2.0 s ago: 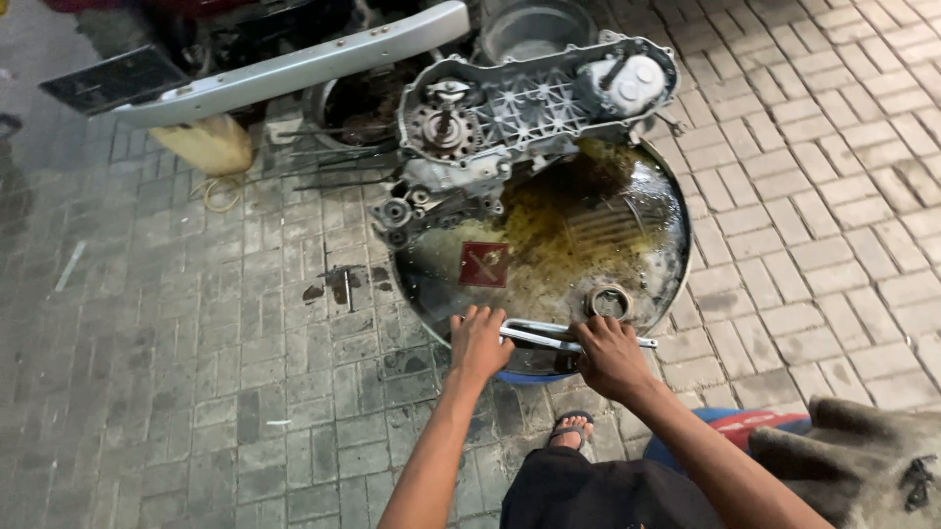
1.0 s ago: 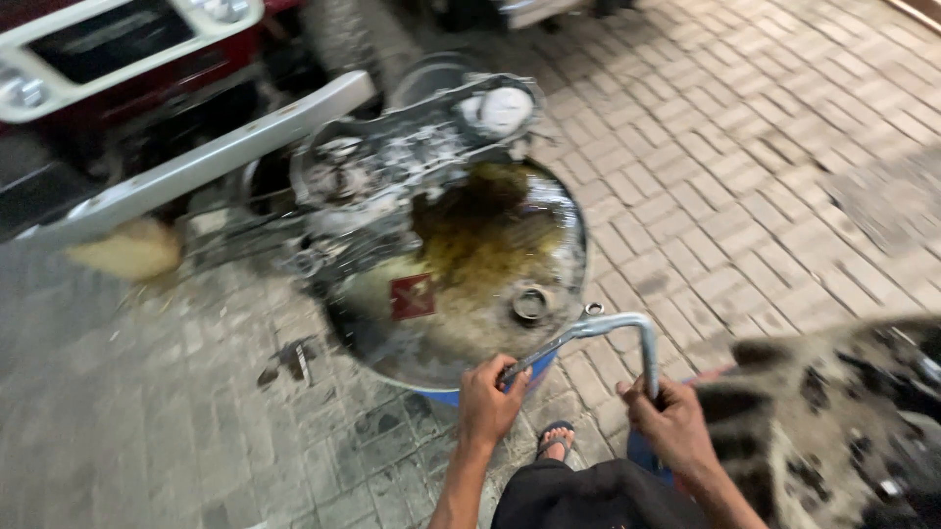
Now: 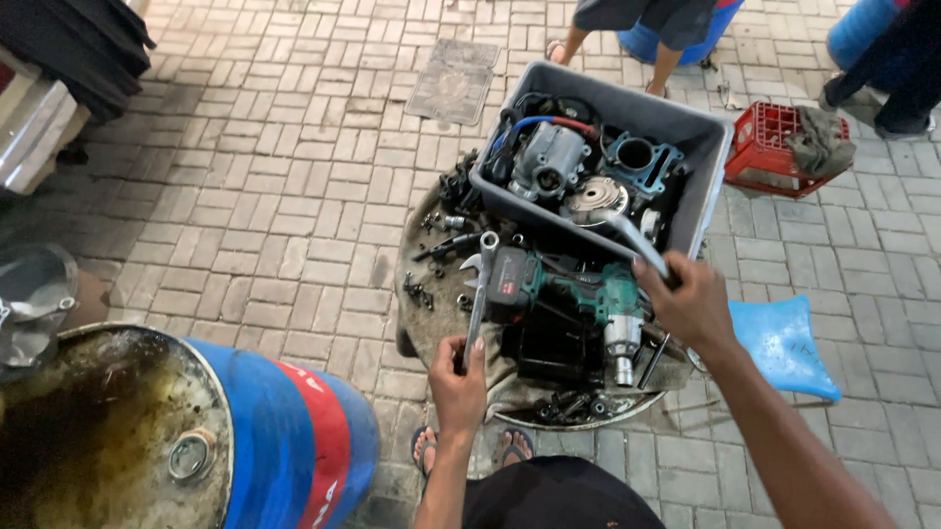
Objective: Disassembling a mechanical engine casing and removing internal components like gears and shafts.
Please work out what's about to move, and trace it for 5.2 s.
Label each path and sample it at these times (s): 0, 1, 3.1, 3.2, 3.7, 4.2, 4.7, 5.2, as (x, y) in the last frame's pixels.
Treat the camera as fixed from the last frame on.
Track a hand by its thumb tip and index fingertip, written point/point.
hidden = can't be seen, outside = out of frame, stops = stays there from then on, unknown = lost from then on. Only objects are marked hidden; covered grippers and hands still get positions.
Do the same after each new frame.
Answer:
L-shaped steel socket wrench: (637, 242) (619, 264) hidden hidden hidden hidden hidden hidden
long steel ring spanner: (479, 301) (495, 366) hidden hidden hidden hidden hidden hidden
aluminium engine casing: (22, 326) (22, 326) (22, 326) (22, 326) (22, 326) (104, 385) (117, 392) (92, 397)
left hand: (474, 340)/(474, 347) (482, 415)/(481, 419) outside outside outside outside outside outside
right hand: (628, 267)/(658, 291) (584, 273)/(592, 263) (452, 371)/(450, 333) (398, 424)/(394, 375) outside outside outside/(11, 335) outside

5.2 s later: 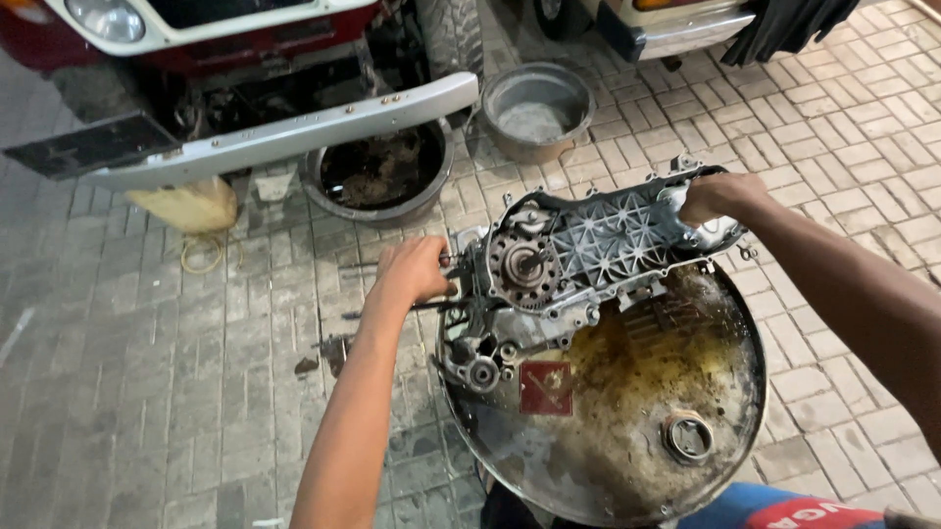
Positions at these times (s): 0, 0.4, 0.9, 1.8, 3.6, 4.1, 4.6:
aluminium engine casing: (591, 257) (599, 273) (616, 315) (615, 358) (574, 280) stops
left hand: (453, 280)/(444, 271) (443, 289)/(453, 277) (488, 355)/(477, 315) (500, 445)/(489, 422) unknown
right hand: (693, 219)/(699, 221) (707, 238)/(716, 249) (737, 297)/(739, 308) (739, 368)/(755, 388) outside outside outside

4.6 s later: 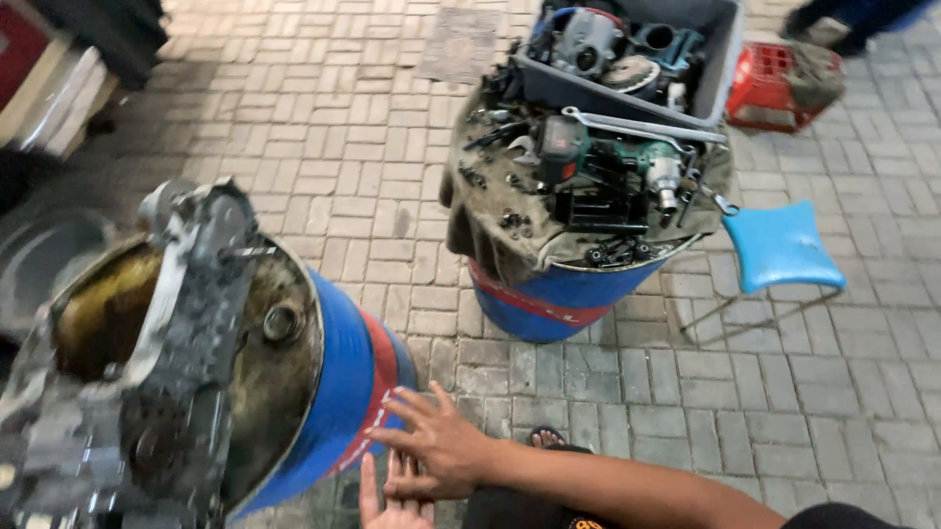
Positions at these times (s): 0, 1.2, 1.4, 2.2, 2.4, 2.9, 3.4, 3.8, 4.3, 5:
L-shaped steel socket wrench: (650, 128) (650, 128) (650, 128) (650, 128) (625, 137) (599, 137) (598, 148) (597, 143) (591, 141) (544, 143)
long steel ring spanner: (625, 129) (625, 129) (625, 129) (625, 129) (625, 129) (593, 137) (596, 148) (595, 145) (589, 145) (542, 147)
green cordless impact wrench: (610, 159) (609, 152) (609, 155) (609, 168) (609, 164) (612, 174) (616, 175) (618, 175) (609, 183) (575, 176)
left hand: (375, 506)/(369, 463) (574, 135)/(539, 137) (571, 130)/(543, 134) (572, 139)/(541, 142) (576, 143)/(543, 145) (578, 137)/(545, 146) (576, 130)/(549, 147) (558, 150)/(539, 160) (545, 158)/(534, 166) (543, 146)/(515, 164)
right hand: (392, 488)/(371, 435) (629, 156)/(677, 148) (636, 158)/(675, 153) (660, 155)/(681, 168) (637, 136)/(644, 129) (594, 166)/(603, 143) (602, 182)/(614, 159) (609, 181)/(609, 158) (600, 175)/(598, 147) (578, 169)/(559, 141)

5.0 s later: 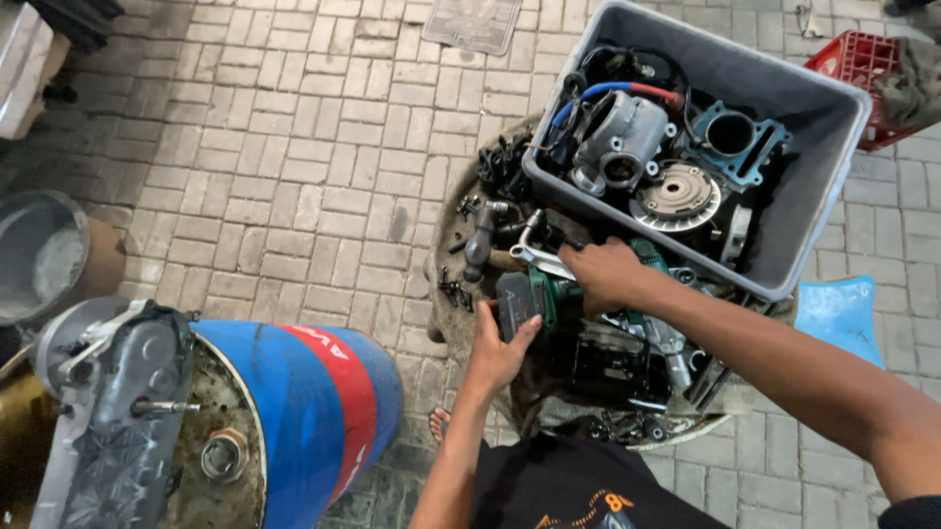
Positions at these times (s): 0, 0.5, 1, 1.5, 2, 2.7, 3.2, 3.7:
L-shaped steel socket wrench: (550, 260) (595, 264) stops
long steel ring spanner: (547, 267) (579, 273) stops
dirty beige rag: hidden hidden hidden hidden hidden (834, 321) (497, 394) (325, 471)
left hand: (542, 314)/(507, 305) (541, 323)/(499, 312) (535, 293)/(518, 249) (554, 311)/(544, 254) (554, 305)/(541, 252) (597, 349)/(584, 297) (467, 443)/(460, 441) outside/(264, 499)
right hand: (589, 312)/(570, 260) (626, 272)/(631, 252) (707, 349)/(742, 328) (706, 356)/(730, 359) (796, 252)/(794, 253) (848, 298)/(820, 298) (513, 374)/(502, 368) (327, 511)/(337, 511)

